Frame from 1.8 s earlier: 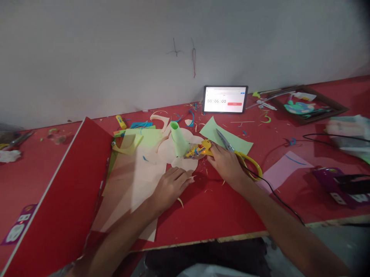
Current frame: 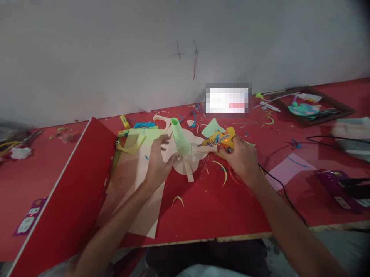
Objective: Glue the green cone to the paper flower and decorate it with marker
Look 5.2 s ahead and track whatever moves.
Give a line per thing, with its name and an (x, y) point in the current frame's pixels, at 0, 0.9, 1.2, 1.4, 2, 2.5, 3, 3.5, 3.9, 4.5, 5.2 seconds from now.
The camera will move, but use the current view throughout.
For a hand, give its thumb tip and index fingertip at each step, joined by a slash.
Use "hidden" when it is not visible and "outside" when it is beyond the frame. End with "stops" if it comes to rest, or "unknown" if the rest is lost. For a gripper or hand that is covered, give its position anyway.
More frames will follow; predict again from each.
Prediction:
yellow hot glue gun: (223, 138) (250, 125) (251, 124) (243, 127) (241, 129) (243, 127) (241, 128) (207, 148) (204, 150) stops
paper flower with green cone: (184, 149) (195, 149) (194, 152) (194, 152) (194, 152) (192, 148) (190, 147) (186, 146) stops
peach paper strip: (188, 169) (208, 166) (208, 168) (208, 168) (208, 168) (212, 152) (207, 148) (195, 131) stops
peach paper strip: hidden (170, 131) (170, 131) (170, 131) (168, 132) (194, 120) (195, 133) (171, 151) (175, 155) (181, 159) (180, 166)
left hand: (179, 152)/(170, 138) (197, 145)/(190, 128) (163, 141)/(162, 133) (165, 146)/(172, 138) (177, 149)/(175, 152) (192, 130)/(191, 134) (190, 143)/(190, 143) (163, 148)/(166, 149) (172, 159)/(173, 154) (181, 165)/(181, 167) (183, 165)/(185, 170)
right hand: (221, 145)/(228, 144) (241, 134)/(248, 134) (241, 134)/(248, 134) (236, 136)/(244, 136) (233, 137)/(242, 139) (234, 136)/(243, 138) (233, 137)/(241, 137) (214, 152)/(215, 149) (212, 154)/(211, 150) (213, 154)/(212, 151) (208, 152)/(210, 150)

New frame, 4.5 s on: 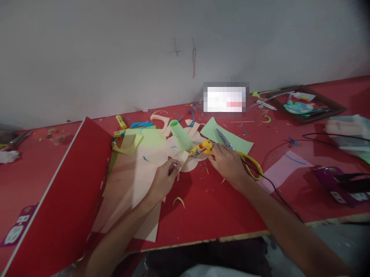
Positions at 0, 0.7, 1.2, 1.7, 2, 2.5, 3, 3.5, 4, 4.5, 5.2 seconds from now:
yellow hot glue gun: (203, 148) (201, 148) (201, 147) (204, 146) (204, 146) (204, 146) (209, 145) (202, 147) (203, 146) (233, 130) (238, 128)
paper flower with green cone: (187, 146) (187, 146) (187, 146) (187, 146) (187, 146) (187, 146) (187, 146) (187, 146) (187, 147) (191, 150) (191, 153)
peach paper strip: (194, 131) (194, 131) (194, 131) (194, 131) (194, 131) (194, 131) (194, 131) (194, 131) (194, 131) (188, 135) (181, 139)
peach paper strip: (181, 159) (180, 166) (180, 168) (184, 161) (183, 160) (183, 161) (183, 161) (182, 165) (182, 166) (206, 168) (210, 172)
left hand: (180, 166)/(180, 168) (182, 165)/(184, 170) (174, 175)/(183, 177) (178, 168)/(179, 172) (176, 165)/(177, 169) (175, 168)/(180, 157) (174, 170)/(185, 163) (174, 173)/(184, 171) (186, 140)/(183, 124) (189, 136)/(177, 132) (168, 131)/(165, 129)
right hand: (212, 153)/(211, 150) (207, 152)/(209, 149) (209, 152)/(210, 148) (208, 152)/(210, 149) (211, 152)/(211, 150) (211, 152)/(211, 150) (212, 151)/(217, 149) (209, 152)/(211, 150) (209, 152)/(211, 149) (228, 136)/(237, 136) (232, 134)/(240, 136)

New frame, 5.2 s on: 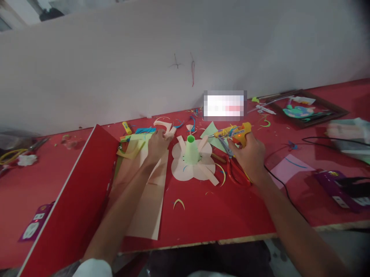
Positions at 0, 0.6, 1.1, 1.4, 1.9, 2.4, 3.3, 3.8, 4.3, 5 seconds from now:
yellow hot glue gun: (236, 132) (225, 150) (200, 162) (200, 162) (215, 147) (202, 139) (219, 140) (228, 140) (209, 154) (215, 153)
peach paper strip: (209, 175) (209, 175) (209, 175) (209, 175) (209, 175) hidden hidden (215, 156) hidden hidden
peach paper strip: (171, 132) (164, 131) (161, 145) (162, 147) (162, 144) (161, 144) (162, 144) (162, 148) (164, 158) (179, 176)
left hand: (170, 136)/(167, 134) (164, 139)/(164, 144) (160, 152)/(161, 153) (162, 153)/(161, 158) (163, 153)/(162, 159) (161, 152)/(160, 158) (163, 152)/(162, 158) (162, 153)/(162, 157) (168, 158)/(169, 160) (176, 173)/(186, 172)
right hand: (230, 138)/(239, 140) (220, 155)/(227, 153) (206, 162)/(205, 159) (208, 162)/(205, 158) (202, 160)/(215, 159) (188, 151)/(197, 146) unknown

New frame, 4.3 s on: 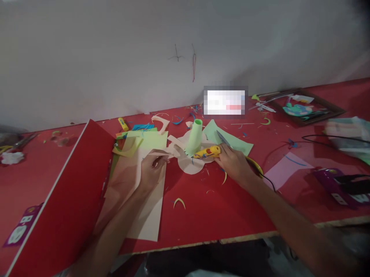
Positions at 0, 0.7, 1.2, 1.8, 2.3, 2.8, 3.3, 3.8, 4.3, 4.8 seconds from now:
yellow hot glue gun: (209, 152) (217, 151) (214, 153) (207, 153) (214, 150) (213, 151) (209, 153) (209, 153) (207, 155) (210, 153)
peach paper strip: (164, 155) (179, 175) (190, 166) (190, 169) (190, 167) (191, 170) stops
left hand: (168, 156)/(169, 158) (176, 172)/(187, 170) (184, 175)/(192, 176) (187, 176)/(192, 180) (186, 174)/(189, 171) (188, 177)/(193, 175) (188, 178)/(195, 172) (188, 177)/(193, 175) (187, 177)/(192, 177) (188, 177)/(192, 178)
right hand: (216, 154)/(216, 151) (218, 153)/(223, 150) (217, 154)/(220, 151) (212, 155)/(214, 151) (218, 153)/(221, 150) (210, 155)/(219, 150) (218, 156)/(216, 152) (215, 156)/(216, 152) (217, 157)/(212, 148) (219, 156)/(214, 145)

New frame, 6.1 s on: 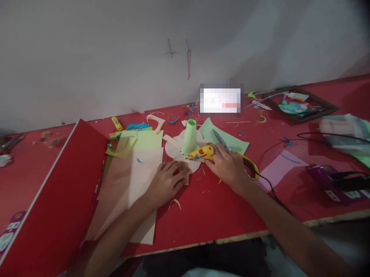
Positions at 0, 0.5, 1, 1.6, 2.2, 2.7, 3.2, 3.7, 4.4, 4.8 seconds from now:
yellow hot glue gun: (203, 153) (205, 153) (203, 156) (205, 153) (204, 154) (216, 147) (224, 141) (222, 143) (221, 144) (245, 136)
left hand: (182, 178)/(189, 175) (182, 177)/(189, 176) (182, 178)/(189, 176) (182, 178)/(190, 174) (183, 178)/(189, 176) (183, 178)/(189, 176) (183, 179)/(188, 170) (183, 178)/(186, 165) (184, 178)/(186, 165) (173, 167)/(174, 155)
right hand: (207, 156)/(209, 147) (211, 155)/(210, 148) (214, 156)/(210, 154) (213, 155)/(211, 153) (210, 156)/(210, 151) (212, 151)/(219, 146) (211, 149)/(224, 145) (214, 147)/(224, 143) (217, 149)/(224, 144) (242, 140)/(247, 143)

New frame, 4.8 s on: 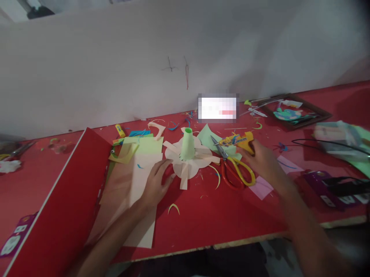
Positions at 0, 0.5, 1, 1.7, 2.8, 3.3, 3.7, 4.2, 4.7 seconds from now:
yellow hot glue gun: (240, 142) (250, 143) (252, 145) stops
paper flower with green cone: (187, 155) (190, 151) (182, 157) stops
peach paper strip: (208, 158) (210, 154) (195, 144) (194, 145) (194, 149) stops
peach paper strip: (184, 176) (187, 175) (199, 173) (191, 178) stops
scissors with red and yellow handles: (227, 158) (227, 158) (234, 150) stops
yellow marker: hidden (214, 161) (214, 161) (218, 158) (201, 163) (203, 163) (202, 168) (205, 171) (204, 172)
left hand: (173, 172)/(173, 160) (193, 133)/(186, 129) (187, 139)/(178, 138) (193, 150)/(186, 147) (187, 182)/(187, 174) (186, 183)/(186, 177) (186, 186)/(187, 181) (187, 188)/(190, 181) (187, 190)/(190, 182)
right hand: (238, 146)/(244, 149) (247, 150)/(252, 148) (240, 162)/(230, 152) (212, 152)/(210, 149) (195, 166)/(193, 166) (197, 168)/(196, 167) (197, 173)/(195, 173) (198, 175)/(198, 176) (200, 178)/(199, 179)

